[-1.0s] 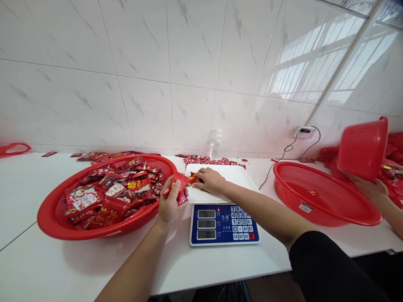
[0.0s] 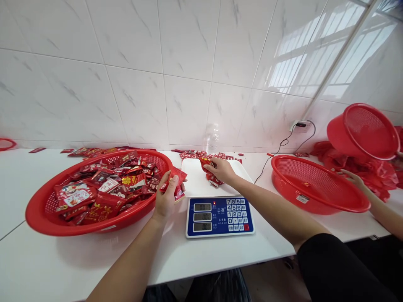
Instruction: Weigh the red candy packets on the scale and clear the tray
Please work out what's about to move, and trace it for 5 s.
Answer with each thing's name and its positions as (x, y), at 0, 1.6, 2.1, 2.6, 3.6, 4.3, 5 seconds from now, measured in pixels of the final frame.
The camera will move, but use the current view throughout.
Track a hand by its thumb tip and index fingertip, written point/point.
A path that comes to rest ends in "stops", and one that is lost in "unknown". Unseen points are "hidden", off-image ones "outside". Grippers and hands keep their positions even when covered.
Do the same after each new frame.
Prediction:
small stack of red candy packets: (177, 182) (177, 181) (177, 182) (177, 182) (184, 177) (206, 180) (205, 178)
bunch of red and yellow candy packets: (209, 168) (259, 146) (297, 172) hidden hidden hidden hidden
left hand: (177, 176)/(182, 177) (177, 177)/(181, 176) (178, 176)/(182, 176) (177, 177)/(181, 178) (191, 174)/(189, 173) (198, 176)/(196, 165) (200, 177)/(209, 171)
right hand: (205, 165)/(210, 168) (257, 141)/(257, 146) (292, 164)/(297, 171) (230, 169)/(226, 163) (259, 167)/(256, 162) (213, 169)/(208, 163) (213, 180)/(203, 178)

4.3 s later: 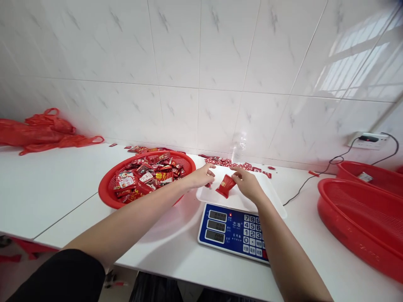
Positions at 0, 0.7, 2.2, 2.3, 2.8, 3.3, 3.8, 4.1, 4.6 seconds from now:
few red and white candy packets: hidden hidden hidden hidden (176, 162) (212, 167) (220, 174) (220, 179) (221, 179)
left hand: (217, 180)/(218, 169) (220, 181)/(230, 177) (177, 196)/(185, 189) unknown
right hand: (233, 176)/(230, 169) (232, 187)/(222, 183) (235, 185)/(229, 175) (235, 185)/(229, 175) (234, 185)/(229, 174) (230, 190)/(224, 185) (235, 187)/(232, 187) (236, 186)/(232, 188) (236, 186)/(229, 181)

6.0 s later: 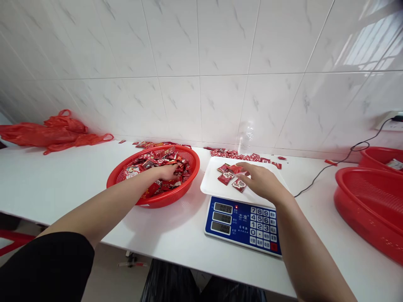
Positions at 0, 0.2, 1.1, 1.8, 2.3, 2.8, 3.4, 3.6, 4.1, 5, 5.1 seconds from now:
handful of red candy packets: hidden hidden hidden (179, 165) (183, 155) (218, 162) (210, 159) (207, 164) (209, 170) (202, 169) (202, 169)
dark red candy packet: hidden hidden hidden hidden hidden (235, 159) (254, 153) (256, 164) (239, 168) hidden hidden
right hand: (240, 173)/(236, 168) (239, 172)/(235, 166) (238, 172)/(234, 166) (240, 171)/(236, 165) (236, 172)/(232, 165) (231, 163)/(228, 154) (253, 153)/(250, 151) (257, 164)/(254, 153) (245, 168)/(245, 161) (249, 162)/(248, 156) (245, 166)/(244, 160)

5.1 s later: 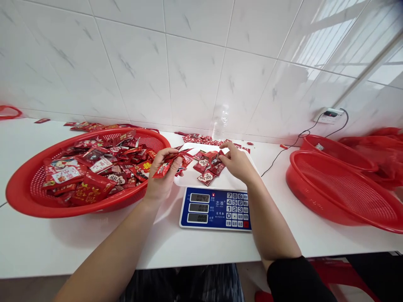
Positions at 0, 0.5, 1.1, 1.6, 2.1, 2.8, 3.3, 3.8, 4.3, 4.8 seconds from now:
handful of red candy packets: (173, 162) (174, 164) (175, 164) (175, 166) (176, 170) (174, 162) (176, 162) (170, 159) stops
pile of red candy packets: (209, 165) (209, 165) (209, 165) (209, 165) (209, 165) (209, 165) (209, 165) (209, 165) (196, 164) (194, 160)
left hand: (181, 161)/(177, 153) (182, 161)/(179, 154) (185, 162)/(180, 155) (185, 162)/(181, 154) (188, 170)/(186, 159) (184, 163)/(181, 156) (186, 163)/(180, 156) (179, 162)/(173, 154) (174, 162)/(168, 154) (176, 163)/(170, 153)
right hand: (221, 156)/(220, 150) (216, 165)/(211, 164) (218, 158)/(212, 156) (218, 158)/(213, 153) (184, 186)/(175, 179) (213, 156)/(209, 154) (249, 148)/(245, 139) (249, 148)/(243, 140) (193, 181)/(195, 156) (193, 166)/(197, 161)

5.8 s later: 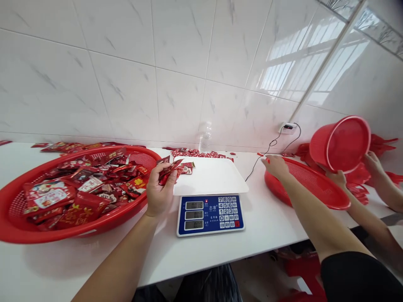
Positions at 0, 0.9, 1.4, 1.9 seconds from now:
handful of red candy packets: (167, 169) (170, 171) (181, 176) (185, 180)
left hand: (176, 173)/(170, 166) (177, 174)/(171, 166) (186, 183)/(185, 174) (193, 185)/(190, 169)
right hand: (254, 158)/(256, 155) (233, 152)/(233, 153) (241, 166)/(242, 158) (189, 171)/(185, 169)

